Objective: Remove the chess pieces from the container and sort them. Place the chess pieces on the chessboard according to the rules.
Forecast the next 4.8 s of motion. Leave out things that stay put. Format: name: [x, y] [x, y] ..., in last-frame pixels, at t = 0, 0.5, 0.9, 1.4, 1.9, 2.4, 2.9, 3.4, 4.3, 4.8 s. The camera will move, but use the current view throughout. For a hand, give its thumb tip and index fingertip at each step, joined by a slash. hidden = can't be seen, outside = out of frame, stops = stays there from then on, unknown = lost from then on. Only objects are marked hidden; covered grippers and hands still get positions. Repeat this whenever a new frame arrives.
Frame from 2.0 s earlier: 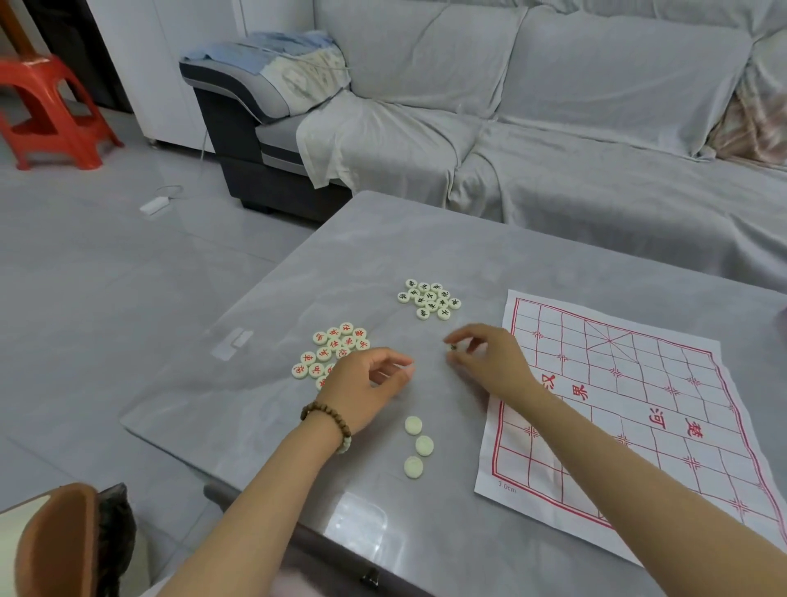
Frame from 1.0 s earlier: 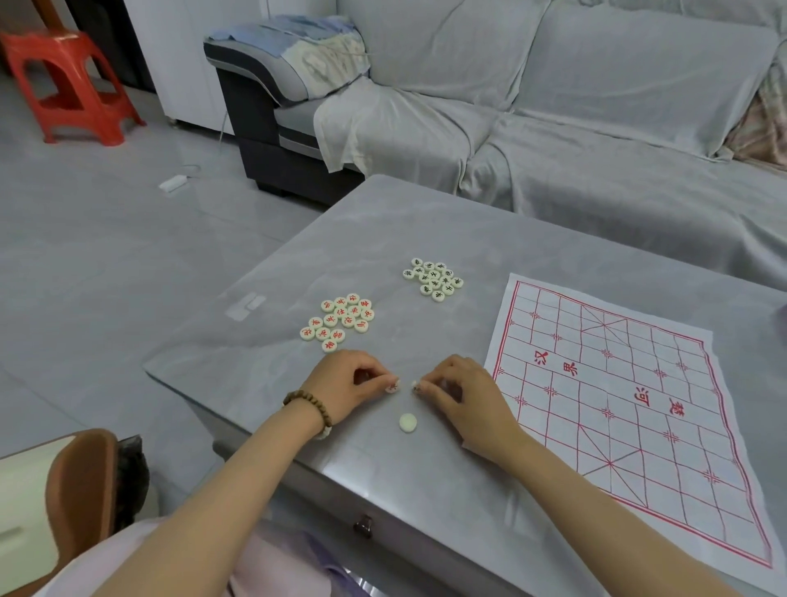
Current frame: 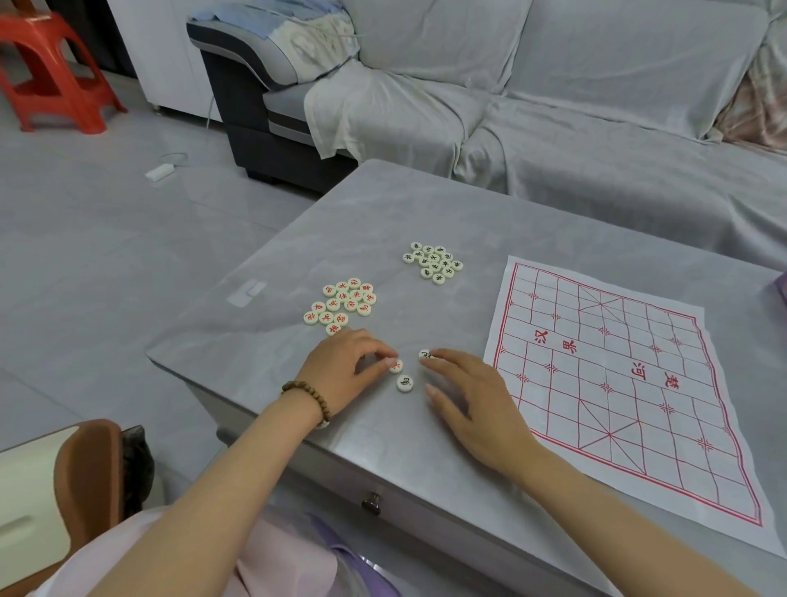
red-marked chess pieces: [343, 303] [355, 296] [364, 300] [438, 334] [424, 334] [430, 324] [422, 326] [414, 328] [414, 328] [434, 318]
round red-marked chess piece: [396, 366] [371, 336] [372, 328] hidden hidden hidden hidden hidden hidden hidden
left hand: [396, 358]/[399, 354] [380, 330]/[368, 292] [399, 325]/[363, 267] [456, 337]/[453, 303] [441, 356]/[435, 316] [444, 351]/[442, 340] [488, 344]/[483, 331] [619, 345]/[614, 316] [539, 334]/[514, 286] [438, 331]/[439, 289]
right hand: [427, 385]/[418, 359] [416, 373]/[419, 327] [416, 291]/[427, 262] [508, 335]/[511, 310] [449, 348]/[437, 318] [452, 351]/[447, 342] [561, 356]/[561, 344] [624, 356]/[627, 344] [552, 333]/[558, 305] [447, 323]/[443, 300]

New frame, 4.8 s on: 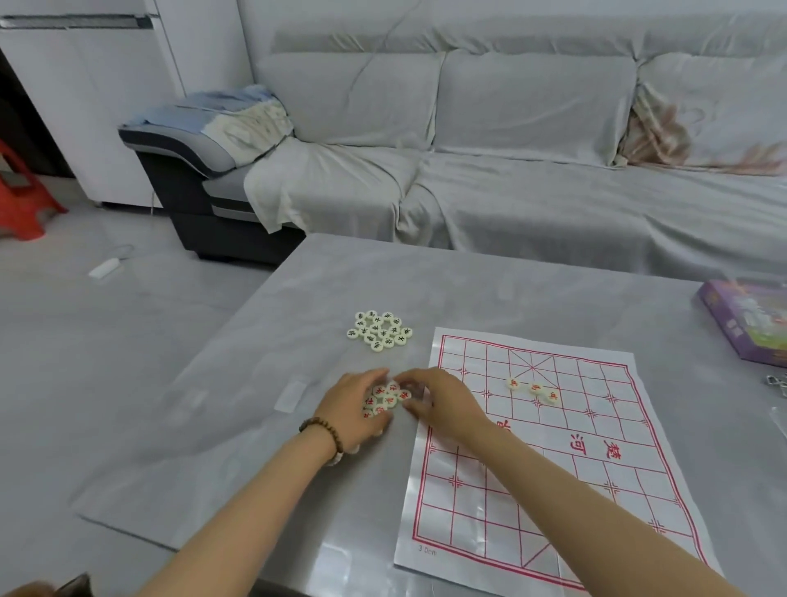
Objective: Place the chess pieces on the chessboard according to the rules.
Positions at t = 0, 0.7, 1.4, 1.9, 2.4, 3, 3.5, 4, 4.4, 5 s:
red-marked chess pieces: [385, 398] [367, 411] [361, 400] [361, 400] [357, 424] [347, 433] [351, 425] [527, 375] [543, 374] [518, 381]
left hand: [392, 410]/[387, 364] [381, 389]/[382, 368] [527, 361]/[525, 344] [466, 351]/[466, 341] [362, 443]/[362, 398] [348, 441]/[350, 413] [353, 429]/[353, 411] [485, 376]/[484, 360] [503, 379]/[503, 360] [415, 386]/[411, 364]
right hand: [400, 399]/[393, 374] [385, 386]/[386, 369] [548, 366]/[545, 361] [498, 368]/[498, 360] [379, 433]/[371, 410] [369, 433]/[365, 418] [377, 424]/[374, 412] [543, 382]/[541, 372] [560, 383]/[558, 373] [520, 378]/[512, 368]

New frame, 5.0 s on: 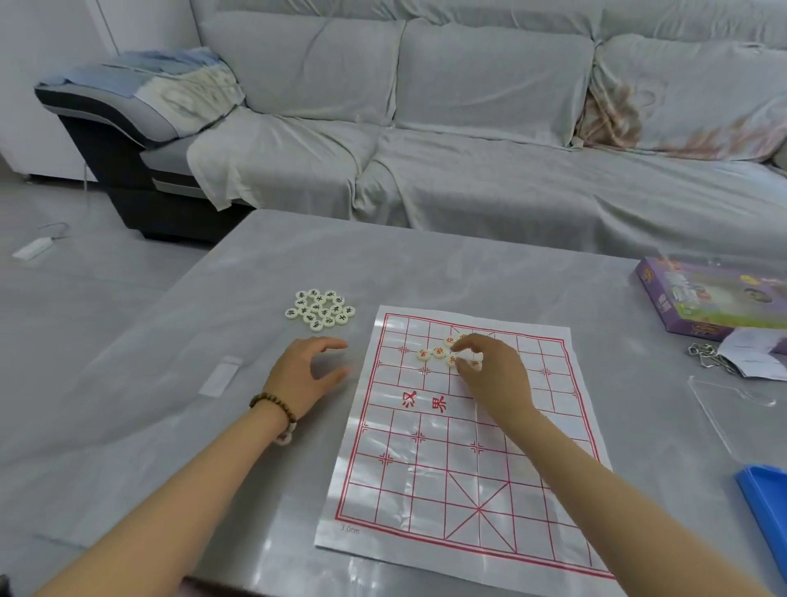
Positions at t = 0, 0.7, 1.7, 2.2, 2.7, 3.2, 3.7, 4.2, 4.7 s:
red-marked chess pieces: [443, 352] [443, 352] [482, 357] [474, 358] stops
left hand: [350, 365]/[348, 343] [281, 408]/[288, 379] [455, 377]/[456, 366] [445, 377]/[445, 369] [297, 445]/[297, 426] [395, 387]/[394, 366] [451, 369]/[439, 343] [354, 317]/[340, 290] [357, 307]/[362, 288]
right hand: [457, 355]/[451, 345] [293, 410]/[292, 387] [517, 362]/[515, 356] [502, 364]/[502, 354] [349, 425]/[345, 411] [450, 387]/[447, 360] [497, 382]/[502, 357] [402, 335]/[401, 313] [375, 326]/[369, 310]

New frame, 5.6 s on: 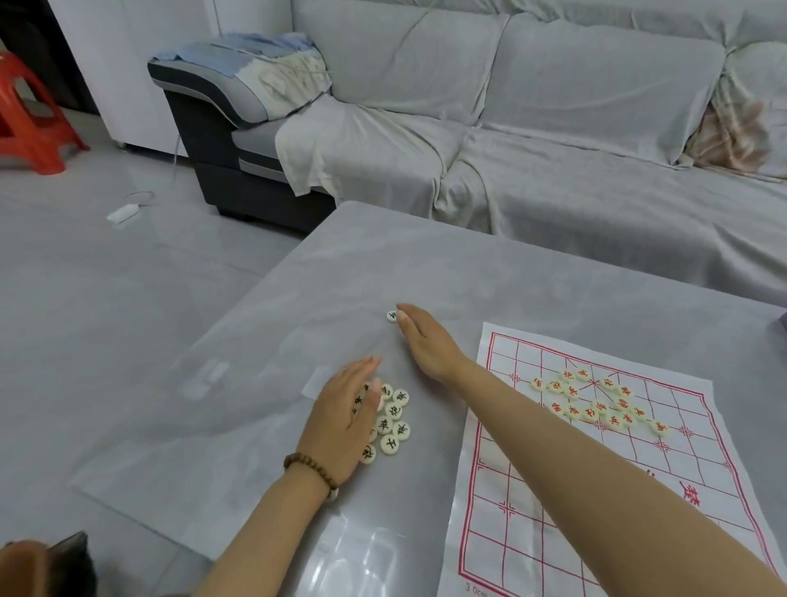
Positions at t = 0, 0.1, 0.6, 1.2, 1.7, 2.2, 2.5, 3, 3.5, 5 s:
black-marked chess pieces: [384, 418] [386, 417] [396, 438] [402, 441] [399, 440] [392, 442] [390, 443] [392, 438] [372, 445] [366, 441]
left hand: [384, 378]/[383, 352] [405, 396]/[383, 357] [420, 451]/[396, 379] [410, 452]/[409, 407] [408, 451]/[407, 428] [402, 459]/[402, 438] [403, 459]/[399, 439] [405, 458]/[401, 436] [573, 517]/[562, 483] [353, 489]/[351, 467]
right hand: [398, 314]/[394, 309] [390, 304]/[383, 311] [419, 419]/[396, 394] [425, 450]/[414, 423] [417, 450]/[413, 431] [569, 514]/[563, 493] [590, 535]/[588, 517] [590, 532]/[588, 515] [615, 550]/[608, 521] [385, 482]/[383, 473]

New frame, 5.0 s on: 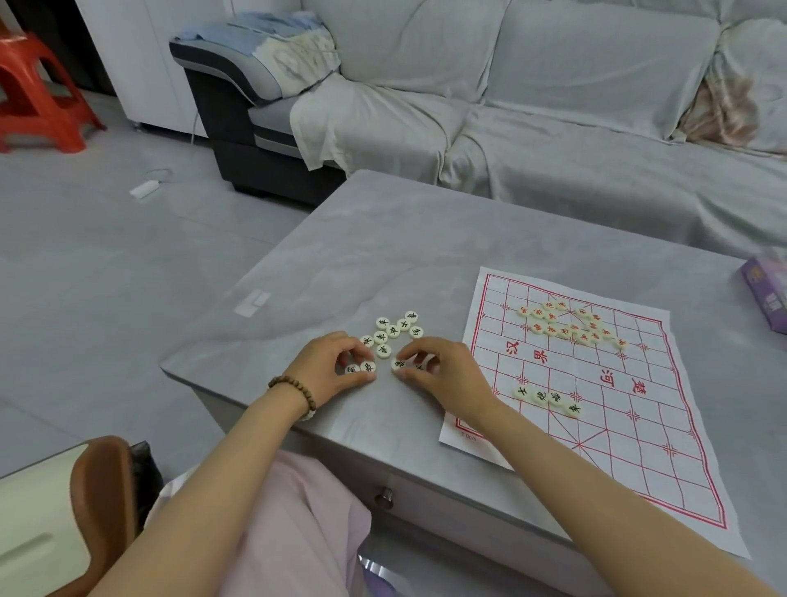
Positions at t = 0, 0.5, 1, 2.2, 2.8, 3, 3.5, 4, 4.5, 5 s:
black-marked chess pieces: [385, 342] [394, 333] [394, 333] [400, 338] [427, 333] [527, 383] [555, 411] [548, 396] stops
left hand: [375, 376]/[374, 361] [520, 409]/[520, 387] [543, 410]/[529, 388] [402, 351]/[400, 331] [427, 336]/[423, 323] [490, 381]/[487, 361] [542, 429]/[530, 398] [481, 385]/[470, 350] [374, 362]/[370, 329] [373, 356]/[365, 336]
right hand: [400, 368]/[399, 362] [551, 418]/[548, 407] [558, 417]/[564, 412] [423, 339]/[421, 319] [435, 341]/[431, 326] [516, 381]/[510, 360] [556, 433]/[549, 404] [517, 398]/[512, 383] [395, 346]/[385, 321] [380, 346]/[374, 328]

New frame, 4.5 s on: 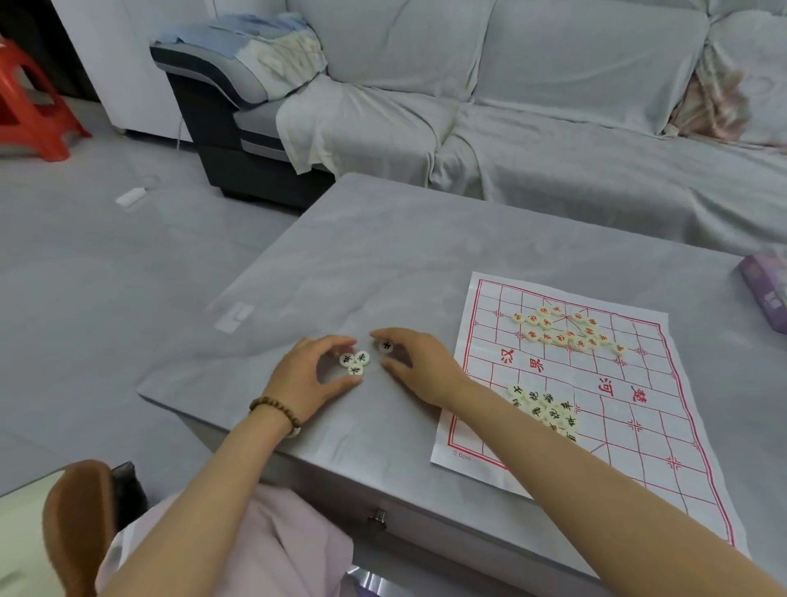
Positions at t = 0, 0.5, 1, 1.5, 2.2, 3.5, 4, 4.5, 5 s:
black-marked chess pieces: [546, 410] [546, 410] [546, 410] [552, 425] [538, 421] [545, 425] stops
left hand: [362, 378]/[358, 343] [361, 372]/[352, 351] [388, 370]/[380, 352] [541, 456]/[543, 436] [536, 444]/[508, 371] [532, 398]/[509, 346] [533, 397]/[513, 354] [572, 415]/[542, 367] [521, 327]/[514, 304]
right hand: [384, 359]/[374, 334] [369, 361]/[362, 342] [399, 362]/[396, 344] [568, 456]/[571, 443] [564, 448]/[565, 383] [632, 438]/[607, 382] [605, 442]/[568, 395] [587, 391]/[573, 363] [546, 330]/[545, 314]

